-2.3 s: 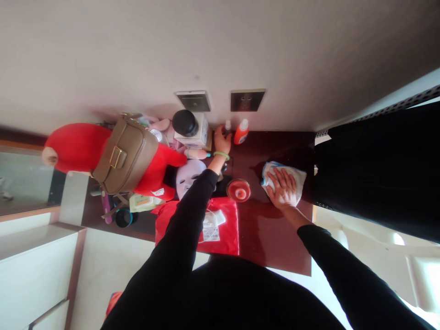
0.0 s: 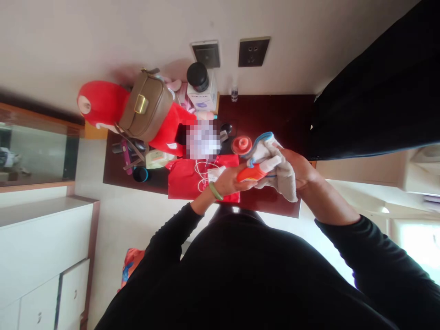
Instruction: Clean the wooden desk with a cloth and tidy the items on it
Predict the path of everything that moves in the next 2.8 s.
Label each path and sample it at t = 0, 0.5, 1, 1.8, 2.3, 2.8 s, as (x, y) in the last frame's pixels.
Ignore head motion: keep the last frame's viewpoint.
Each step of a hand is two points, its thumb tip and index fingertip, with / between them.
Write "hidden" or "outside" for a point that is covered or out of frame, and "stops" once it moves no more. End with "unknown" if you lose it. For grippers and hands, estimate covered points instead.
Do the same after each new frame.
white cloth with blue trim: (274, 165) (269, 150) (281, 139) (289, 130) (273, 147) (275, 143)
red spray bottle with white cap: (252, 173) (246, 187) (257, 175) (262, 167) (255, 170) (253, 168)
left hand: (257, 181)/(254, 170) (252, 177)/(264, 185) unknown
right hand: (270, 144)/(262, 153) (268, 147)/(270, 134) (286, 136)/(283, 131) (299, 129)/(290, 124) (268, 145)/(266, 140) (276, 134)/(273, 130)

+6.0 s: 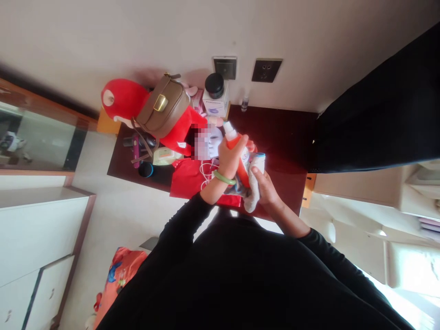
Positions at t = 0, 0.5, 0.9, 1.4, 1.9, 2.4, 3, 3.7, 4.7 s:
white cloth with blue trim: (255, 182) (268, 173) (274, 169) (269, 173) (269, 170) (289, 132) (272, 173) (260, 164) (280, 166)
red spray bottle with white cap: (237, 154) (278, 162) (259, 101) (262, 98) stops
red vase-shaped bottle: (251, 148) (251, 148) (251, 148) (251, 148) (251, 148) (251, 148) (249, 152) (249, 134) (278, 109)
left hand: (250, 130)/(244, 139) (285, 172)/(288, 153) (265, 107)/(261, 92) (266, 108)/(257, 95) (262, 104)/(256, 99) (250, 150)/(243, 133) (251, 162)/(248, 142) (251, 143)/(249, 123) (278, 123)/(276, 108)

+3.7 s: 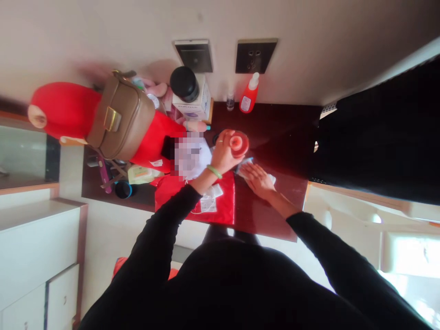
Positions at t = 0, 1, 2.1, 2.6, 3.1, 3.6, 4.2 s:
white cloth with blue trim: (254, 174) (277, 175) (233, 131) (231, 130) (253, 163) (258, 200) (262, 170)
red vase-shaped bottle: (238, 144) (272, 107) stops
left hand: (242, 155)/(237, 130) (272, 125)/(270, 106) (227, 179)/(231, 179) (198, 185)/(200, 183) (191, 179)/(194, 180) (217, 204)/(217, 188) (215, 208)/(216, 191)
right hand: (248, 176)/(241, 168) (269, 176)/(269, 164) (226, 135)/(221, 124) (223, 134)/(216, 123) (247, 166)/(240, 156) (252, 202)/(246, 190) (251, 174)/(252, 158)

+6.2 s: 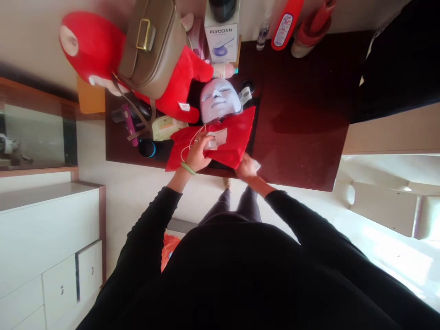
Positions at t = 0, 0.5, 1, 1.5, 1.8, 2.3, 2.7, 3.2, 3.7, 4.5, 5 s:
white cloth with blue trim: (252, 166) (247, 155) (273, 160) (301, 166) (281, 138) (356, 191) (279, 138) (346, 89) (278, 157) (260, 151) hidden
red plastic bag with white cable and packet: (214, 142) (215, 141) (213, 142) (209, 150) (209, 150) (208, 150) (207, 151) (209, 152) (207, 151) (203, 147) (218, 154)
left hand: (212, 151)/(214, 139) (212, 146)/(211, 134) (212, 149)/(215, 137) (216, 162)/(224, 153) (215, 163)/(224, 155) (216, 165)/(225, 156) (216, 167)/(226, 157) (215, 166)/(223, 158) (206, 165)/(214, 157) (192, 166)/(196, 157) (226, 169)/(235, 159)
right hand: (232, 162)/(226, 155) (238, 166)/(237, 152) unknown

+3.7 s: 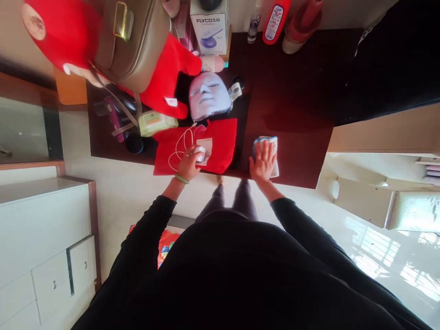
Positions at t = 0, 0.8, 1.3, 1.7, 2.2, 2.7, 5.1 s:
white cloth with blue trim: (266, 156) (249, 149) hidden hidden hidden (221, 148) (221, 148)
red plastic bag with white cable and packet: (196, 148) (192, 144) (208, 152) (211, 151) (221, 158) (266, 151) (294, 130)
white face mask: (209, 96) (209, 96) (209, 96) (209, 96) (209, 96) (209, 96) (293, 108)
left hand: (196, 163)/(203, 154) (181, 164)/(184, 155) (216, 167)/(224, 157) (222, 174)/(227, 152) (190, 157)/(185, 142) (230, 154)/(233, 153) (265, 125)/(258, 125)
right hand: (250, 157)/(256, 144) (237, 151)/(241, 138) (226, 168)/(218, 164) (226, 156)/(223, 156) (242, 155)/(240, 153) (296, 129)/(284, 131) (331, 93)/(320, 101)

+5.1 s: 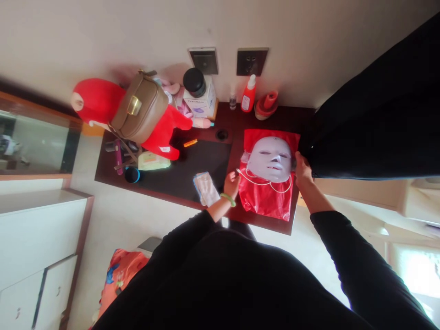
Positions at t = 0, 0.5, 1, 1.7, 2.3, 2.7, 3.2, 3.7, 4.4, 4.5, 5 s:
white cloth with blue trim: (206, 189) (206, 189) (203, 188) (203, 189) (204, 191) (204, 190) (206, 175) (197, 155) (197, 156) (207, 156) (214, 169)
pink bottle with teal cap: (202, 123) (202, 123) (203, 127) (233, 107) (238, 105) stops
round black jar: (195, 82) (195, 82) (195, 82) (195, 82) (195, 82) (195, 82) (195, 109) (196, 155) (197, 160) (202, 161) (232, 132)
left hand: (242, 174)/(238, 172) (224, 162)/(223, 154) (206, 125)/(209, 122) (235, 112)/(234, 102) (238, 113)/(232, 100) (206, 100)/(179, 81) (206, 115)/(189, 91) (207, 163)/(205, 145) (206, 170)/(212, 157) (206, 172)/(212, 153) (235, 144)/(234, 122)
right hand: (296, 153)/(291, 156) (297, 150)/(296, 152) (205, 190)/(206, 175) (198, 184)/(197, 173) (198, 184)/(198, 174) (198, 184)/(197, 173) (211, 179)/(208, 175) (198, 161)/(194, 155) (198, 162)/(192, 155) (208, 161)/(204, 153) (214, 176)/(211, 171)

